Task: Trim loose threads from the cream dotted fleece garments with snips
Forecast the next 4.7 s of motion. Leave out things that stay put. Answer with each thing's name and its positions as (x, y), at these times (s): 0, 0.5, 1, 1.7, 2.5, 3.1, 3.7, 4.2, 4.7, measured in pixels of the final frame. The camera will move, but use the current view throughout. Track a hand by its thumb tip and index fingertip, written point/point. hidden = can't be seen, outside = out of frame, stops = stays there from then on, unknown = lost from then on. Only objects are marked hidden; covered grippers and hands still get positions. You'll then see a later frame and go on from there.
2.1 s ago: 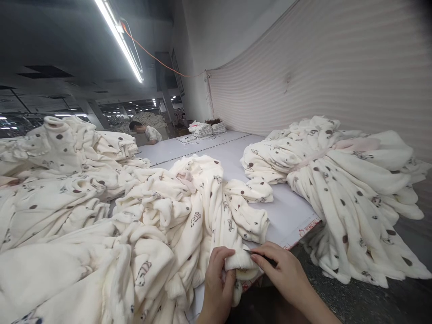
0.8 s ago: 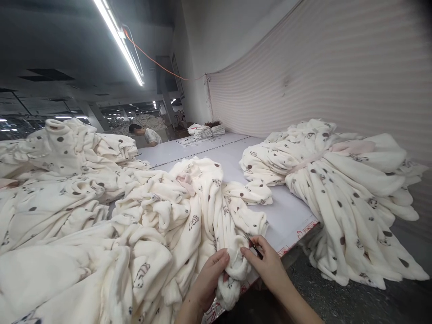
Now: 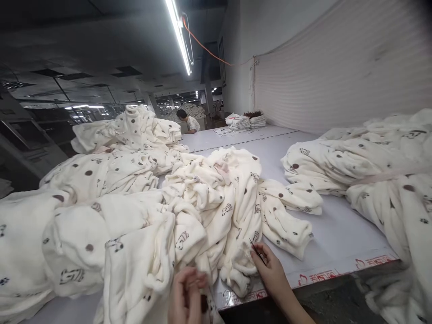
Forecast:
black thread snips: (260, 254) (243, 263) (259, 248) (304, 230) (329, 261) (308, 266) (314, 255) (312, 264) (317, 266)
tied bundle of cream dotted fleece garments: (240, 205) (244, 203) (250, 199) (245, 197) (256, 204) stops
left hand: (201, 285)/(201, 270) (219, 242)/(217, 252) (239, 244)/(233, 255) (247, 247)/(242, 256) (286, 250)/(278, 234) (272, 258)/(278, 243) (293, 258)/(296, 254) (290, 250)/(297, 247) (288, 249)/(295, 251)
right hand: (253, 251)/(253, 248) (232, 266)/(233, 258) (252, 244)/(252, 251) (301, 230)/(291, 227) (321, 258)/(316, 250) (303, 265)/(295, 258) (307, 254)/(301, 243) (310, 263)/(299, 252) (311, 264)/(301, 253)

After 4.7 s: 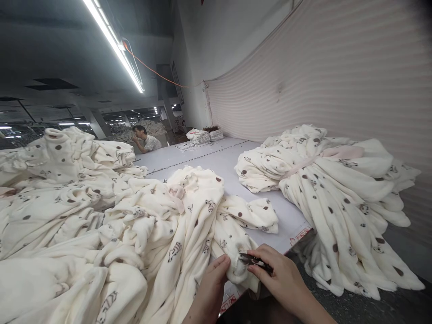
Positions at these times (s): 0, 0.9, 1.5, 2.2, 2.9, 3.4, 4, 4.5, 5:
black thread snips: (255, 262) (259, 252) (253, 257) (246, 258) (243, 250) (245, 254) (263, 248) (248, 256) (241, 255)
left hand: (232, 256)/(239, 254) (229, 252)/(236, 252) (236, 268)/(234, 253) (222, 255)/(223, 246) (225, 265)/(229, 256) (227, 260)/(231, 252) (217, 276)/(219, 272) (225, 258)/(230, 261) (224, 261)/(229, 262)
right hand: (250, 262)/(244, 255) (252, 250)/(248, 252) (248, 256)/(246, 258) (242, 261)/(238, 251) (237, 250)/(237, 249) (240, 251)/(236, 247) (258, 250)/(257, 253) (244, 258)/(243, 254) (238, 252)/(235, 253)

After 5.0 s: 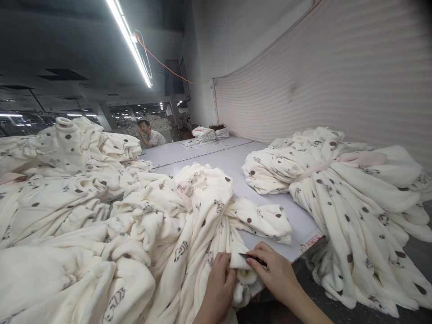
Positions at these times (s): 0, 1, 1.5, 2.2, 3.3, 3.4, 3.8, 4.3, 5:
black thread snips: (254, 259) (253, 258) (256, 252) (295, 217) (288, 239) (289, 242) (271, 251) (275, 249) (276, 257)
left hand: (235, 264)/(240, 266) (237, 262)/(241, 257) (240, 267)/(243, 250) (257, 278)/(250, 284) (275, 251)/(270, 246) (275, 251)/(269, 245) (259, 255)/(257, 253) (267, 264)/(256, 247) (247, 261)/(252, 258)
right hand: (251, 256)/(247, 256) (247, 257)/(241, 254) (250, 252)/(247, 255) (286, 218)/(288, 219) (283, 241)/(281, 241) (283, 244)/(279, 236) (281, 259)/(265, 243) (268, 243)/(264, 255) (273, 256)/(266, 251)

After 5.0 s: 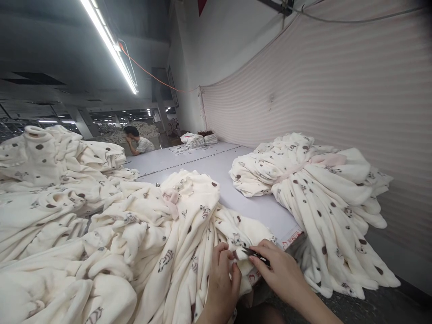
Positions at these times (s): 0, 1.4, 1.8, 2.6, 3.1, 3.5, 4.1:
black thread snips: (257, 256) (253, 253) (272, 248) (258, 254) (254, 253) (253, 238) (255, 251)
left hand: (231, 263)/(235, 260) (233, 251)/(236, 244) (225, 240)/(226, 240) (247, 252)/(248, 247) (242, 254)/(243, 244) (243, 251)/(249, 252) (234, 250)/(241, 243)
right hand: (254, 255)/(248, 251) (251, 254)/(245, 250) (266, 248)/(262, 241) (252, 252)/(247, 248) (251, 256)/(247, 244) (254, 240)/(250, 231) (250, 250)/(245, 247)

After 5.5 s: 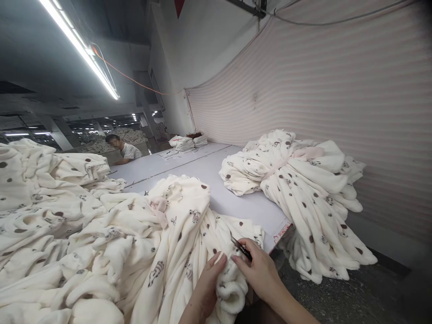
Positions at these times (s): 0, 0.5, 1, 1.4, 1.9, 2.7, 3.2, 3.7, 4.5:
black thread snips: (242, 249) (244, 258) (248, 260) (247, 258) (269, 228) (248, 240) (250, 245) (243, 237) (244, 242)
right hand: (238, 258)/(238, 247) (238, 261)/(237, 256) (240, 260)/(237, 262) (242, 257)/(239, 263) (262, 231)/(261, 225) (248, 243)/(244, 234) (245, 247)/(241, 245) (239, 239)/(242, 241) (237, 245)/(242, 246)

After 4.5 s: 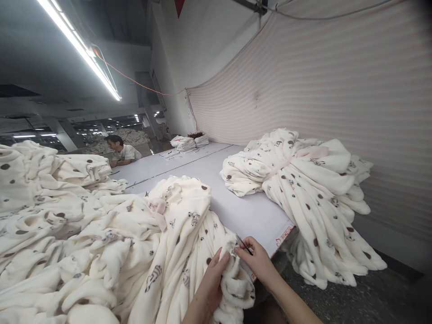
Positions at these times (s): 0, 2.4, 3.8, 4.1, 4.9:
black thread snips: (244, 246) (190, 223) (272, 273) outside outside
tied bundle of cream dotted fleece garments: (190, 234) (185, 252) (187, 307) (178, 312) (180, 301)
left hand: (227, 249)/(234, 246) (165, 303)/(172, 280) outside outside outside
right hand: (237, 249)/(243, 250) (191, 225)/(188, 221) (263, 275)/(256, 264) outside outside

